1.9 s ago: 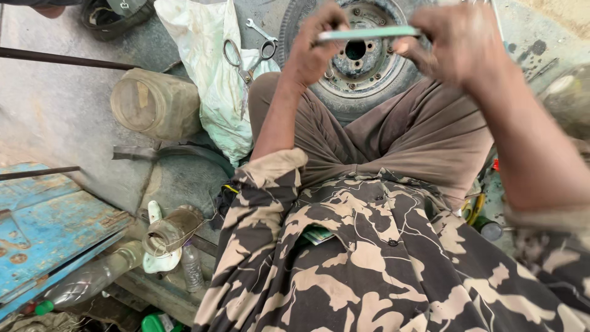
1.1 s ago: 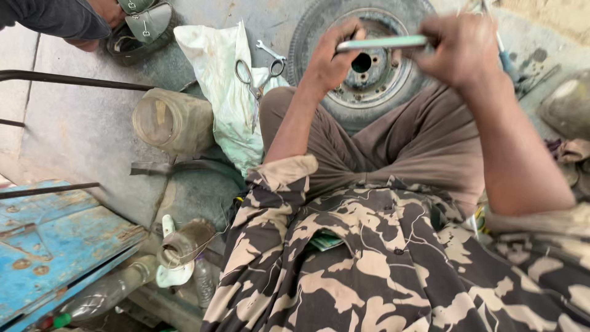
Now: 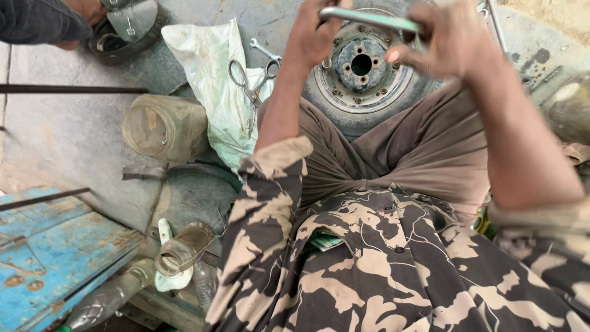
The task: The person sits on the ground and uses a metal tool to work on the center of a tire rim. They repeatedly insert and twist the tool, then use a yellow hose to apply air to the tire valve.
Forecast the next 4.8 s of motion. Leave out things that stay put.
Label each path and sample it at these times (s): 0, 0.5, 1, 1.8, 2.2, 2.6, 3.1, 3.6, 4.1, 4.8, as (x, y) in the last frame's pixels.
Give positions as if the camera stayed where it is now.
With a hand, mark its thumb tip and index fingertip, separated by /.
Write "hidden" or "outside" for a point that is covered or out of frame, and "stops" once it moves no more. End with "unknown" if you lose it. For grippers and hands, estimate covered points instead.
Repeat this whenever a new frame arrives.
L-shaped metal socket wrench: (367, 18) (343, 43) (338, 40) (327, 45) (364, 28) (361, 12) (368, 18) outside outside outside
left hand: (349, 9)/(342, 13) (348, 5)/(339, 13) outside/(328, 6) (333, 10)/outside outside/(341, 8) outside/(329, 17) outside/(330, 16) outside outside/(379, 4) outside
right hand: (397, 31)/(423, 28) (357, 88)/(367, 99) (337, 91)/(347, 112) (342, 91)/(346, 83) (387, 65)/(396, 44) (387, 30)/(403, 10) (397, 30)/(417, 31) (404, 4)/outside outside (428, 20)/(419, 43)

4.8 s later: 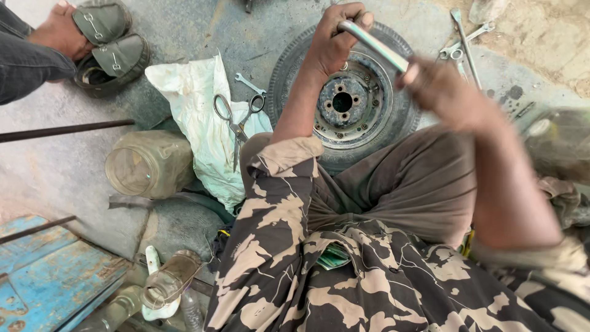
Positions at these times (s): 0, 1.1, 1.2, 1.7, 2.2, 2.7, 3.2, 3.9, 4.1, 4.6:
L-shaped metal socket wrench: (371, 42) (350, 34) (383, 10) (416, 17) (427, 38) stops
yellow air hose: hidden hidden hidden hidden (437, 179) (437, 179) (437, 179) (463, 195) (450, 198) (485, 175)
left hand: (372, 20)/(351, 36) (358, 8)/(343, 18) (370, 13)/outside (270, 106)/(254, 107) outside outside (250, 54)/(243, 60) (358, 130)/(357, 123) (415, 131)/(413, 116) (409, 146)/(409, 142)
right hand: (407, 69)/(401, 85) (364, 64)/(377, 57) (391, 52)/(404, 54) (449, 40)/(433, 55) (339, 96)/(335, 74) (299, 237)/(289, 211) (425, 225)/(448, 209) (454, 243)/(464, 229) (447, 252)/(459, 236) (542, 215)/(546, 217)

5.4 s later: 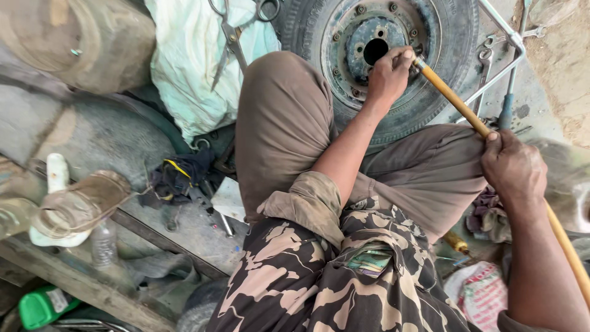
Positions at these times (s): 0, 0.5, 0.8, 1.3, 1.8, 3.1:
left hand: (409, 53)/(409, 48) (414, 53)/(386, 63) (405, 53)/(382, 72) (406, 50)/(391, 68) (404, 53)/(386, 68) (398, 32)/(383, 52)
right hand: (492, 133)/(496, 139) (494, 133)/(497, 149) (489, 132)/(491, 146) (489, 126)/(492, 137) (481, 122)/(494, 131) (462, 84)/(468, 79)

